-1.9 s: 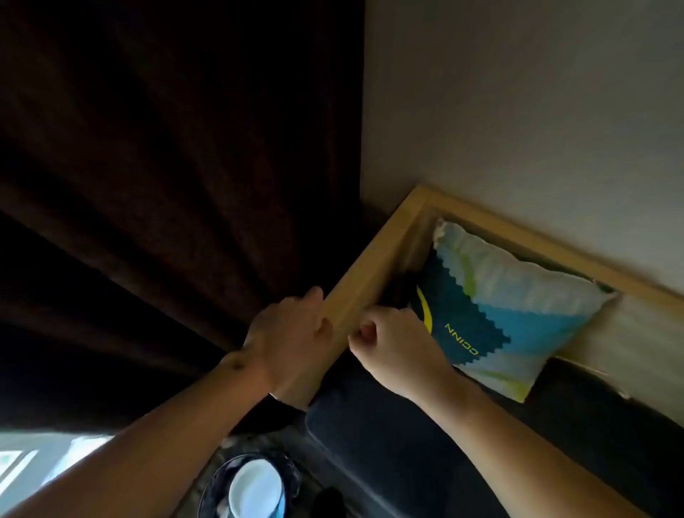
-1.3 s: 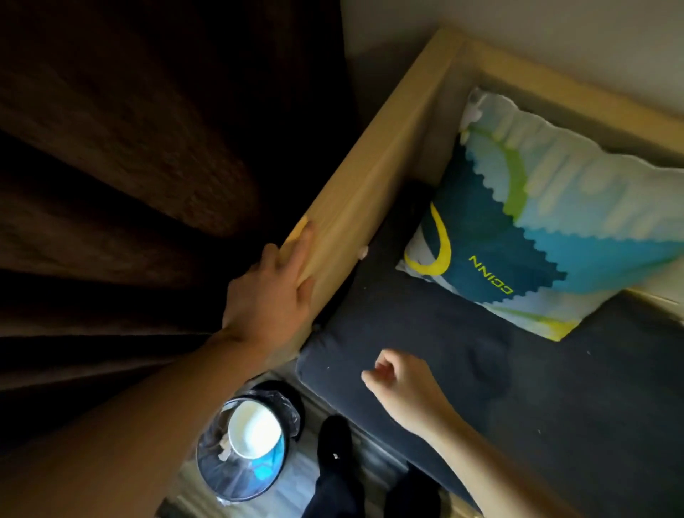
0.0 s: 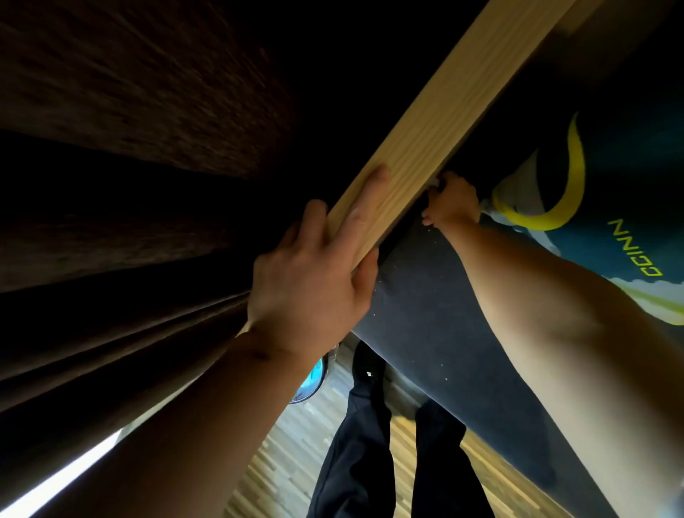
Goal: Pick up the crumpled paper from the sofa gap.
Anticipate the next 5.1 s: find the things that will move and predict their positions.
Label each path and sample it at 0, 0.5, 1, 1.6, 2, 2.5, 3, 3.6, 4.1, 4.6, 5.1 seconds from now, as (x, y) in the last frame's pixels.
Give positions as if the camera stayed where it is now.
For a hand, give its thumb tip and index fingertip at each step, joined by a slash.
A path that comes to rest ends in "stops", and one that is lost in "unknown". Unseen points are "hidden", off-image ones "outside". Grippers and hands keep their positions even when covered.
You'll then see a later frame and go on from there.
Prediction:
crumpled white paper ball: (434, 183) (486, 255) outside outside outside outside outside outside outside outside outside
left hand: (368, 248)/(363, 170) (369, 249)/(365, 163) (554, 294)/(552, 278) outside outside outside outside outside outside outside outside
right hand: (435, 188)/(434, 189) (468, 244)/(464, 242) (639, 313)/(624, 309) outside outside outside outside outside outside outside outside

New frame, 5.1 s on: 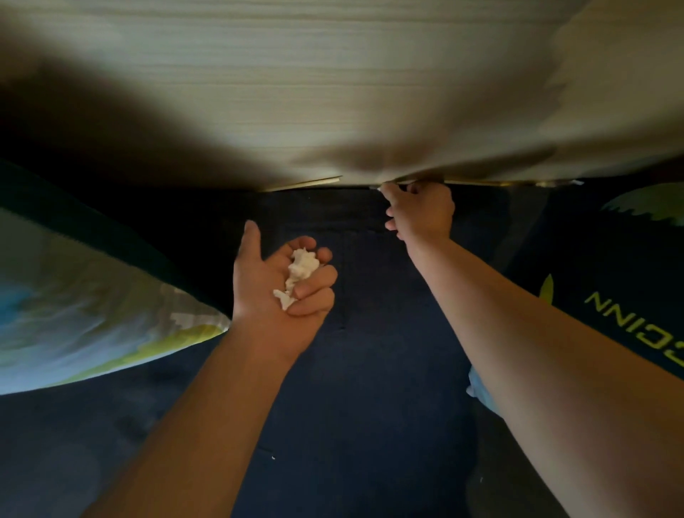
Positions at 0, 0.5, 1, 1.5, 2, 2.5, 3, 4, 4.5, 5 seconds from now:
crumpled white paper ball: (305, 262) (307, 270) (289, 279) (304, 279) (317, 285) (323, 293) (325, 292) (325, 238) (366, 241) (379, 237)
twisted white paper scrap: (289, 290) (301, 305) (291, 318) (311, 316) (327, 311) hidden hidden hidden hidden hidden
crumpled white paper piece: (400, 187) (398, 188) (395, 188) (319, 294) (307, 324) (313, 312) (319, 307) hidden hidden hidden
small white paper scrap: (560, 183) (560, 183) (560, 183) (560, 183) (560, 183) (560, 183) (560, 183) (557, 176) (548, 182) (543, 182)
left hand: (256, 221)/(312, 248) (261, 220)/(324, 243) (260, 235)/(309, 258) (284, 243)/(326, 263) (303, 243)/(341, 263) (328, 269)/(346, 281) (345, 276)/(354, 283) (330, 199)/(345, 216) (373, 204)/(389, 218) (386, 206)/(403, 214)
right hand: (386, 186)/(390, 204) (386, 189)/(385, 207) (397, 185)/(385, 207) (325, 303)/(319, 305) (307, 331)/(304, 326) (316, 315)/(314, 309) (320, 312)/(317, 299) (505, 181)/(506, 181) (522, 187)/(526, 191) (532, 182)/(535, 179)

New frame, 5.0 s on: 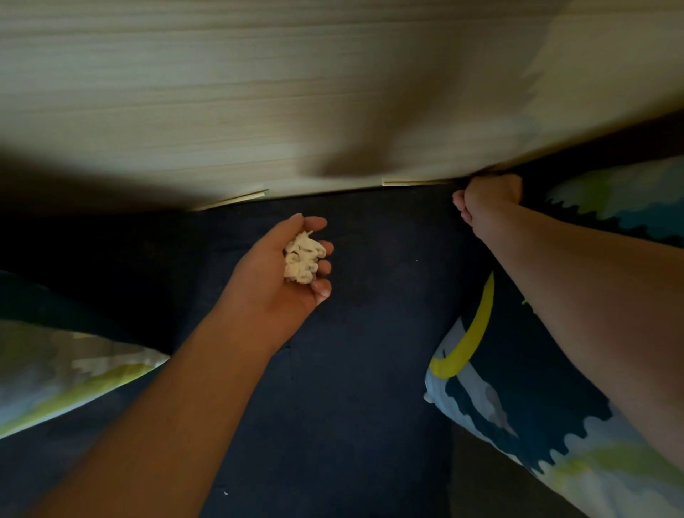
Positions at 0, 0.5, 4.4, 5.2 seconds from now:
crumpled white paper ball: (305, 253) (272, 285) outside outside
small white paper scrap: (489, 174) (418, 209) hidden hidden
crumpled white tissue: hidden hidden (615, 355) outside
left hand: (310, 219)/(327, 227) (281, 253)/(300, 255) (578, 499)/outside outside
right hand: (474, 177)/(478, 173) (423, 206)/(409, 203) (612, 375)/(597, 362) outside

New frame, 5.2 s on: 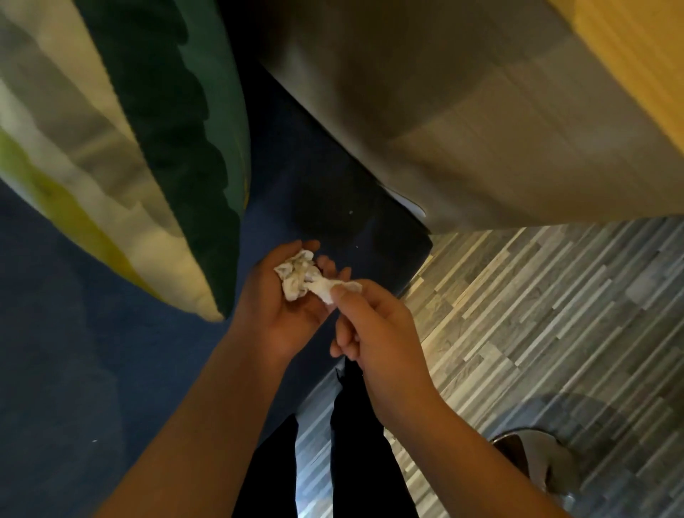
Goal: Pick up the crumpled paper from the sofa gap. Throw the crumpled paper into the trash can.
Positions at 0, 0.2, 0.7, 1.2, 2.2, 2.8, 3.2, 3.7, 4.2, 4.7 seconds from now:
crumpled white paper ball: (297, 273) (295, 276) (167, 391) outside outside outside outside hidden hidden hidden
crumpled white tissue: (333, 288) (336, 299) (230, 362) outside outside outside outside outside hidden hidden
left hand: (310, 244)/(322, 247) (311, 244)/(317, 246) (172, 350)/(167, 358) outside outside outside outside outside outside outside
right hand: (334, 288)/(324, 302) (339, 295)/(324, 309) (235, 347)/(234, 377) outside outside outside outside outside outside outside

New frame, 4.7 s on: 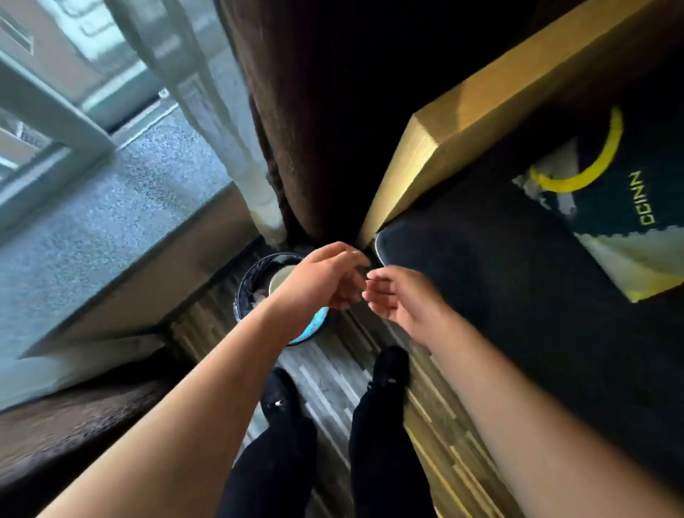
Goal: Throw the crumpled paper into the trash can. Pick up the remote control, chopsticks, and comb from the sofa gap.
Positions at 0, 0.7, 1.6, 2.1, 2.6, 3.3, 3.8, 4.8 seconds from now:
black remote control: (448, 185) (448, 185) (448, 185) (448, 185) (456, 182) (519, 167) (637, 179) outside
left hand: (360, 262)/(369, 266) (607, 72)/(570, 92) (537, 89)/(528, 40) (523, 104)/(515, 57) (526, 103)/(513, 56) (531, 95)/(532, 42) (610, 102)/(598, 66) outside
right hand: (373, 277)/(369, 277) (556, 253)/(552, 250) (499, 222)/(495, 220) (455, 180)/(447, 181) (453, 175)/(431, 194) (545, 153)/(502, 181) outside/(626, 209) outside

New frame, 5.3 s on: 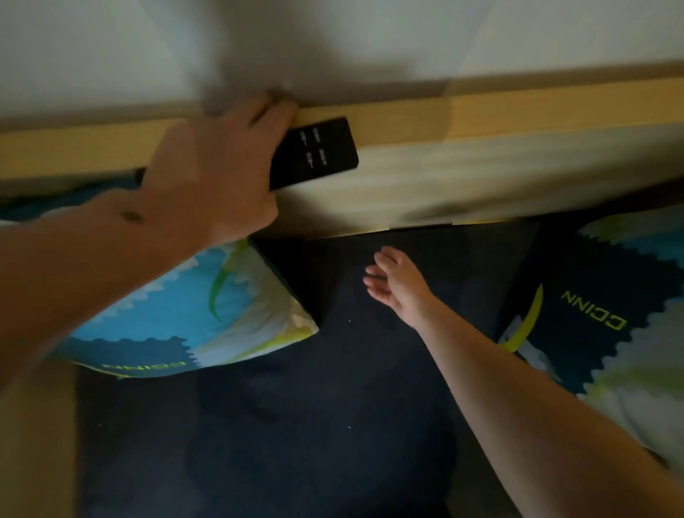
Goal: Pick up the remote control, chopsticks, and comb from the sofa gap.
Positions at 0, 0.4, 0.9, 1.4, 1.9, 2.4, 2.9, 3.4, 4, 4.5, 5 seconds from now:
black remote control: (280, 160) (283, 162) (286, 165) (354, 260) (413, 291) (435, 291) (420, 283) (422, 273) (439, 287) (437, 336) (534, 458)
wooden chopstick: (358, 233) (358, 233) (347, 234) (420, 242) (436, 279) (443, 267) (431, 257) (431, 250) (446, 262) (444, 288) (550, 426)
wooden chopstick: (481, 222) (481, 222) (481, 222) (481, 222) (481, 222) (481, 222) (481, 222) (484, 219) (503, 248) (430, 336) (533, 500)
right hand: (375, 255)/(377, 252) (370, 234)/(388, 233) (370, 237)/(372, 237) (459, 304)/(445, 311) (476, 334)/(461, 345) (482, 320)/(472, 343) (466, 234)/(453, 232) (466, 225)/(464, 223) (478, 272)/(484, 282) (442, 410)/(448, 422) outside

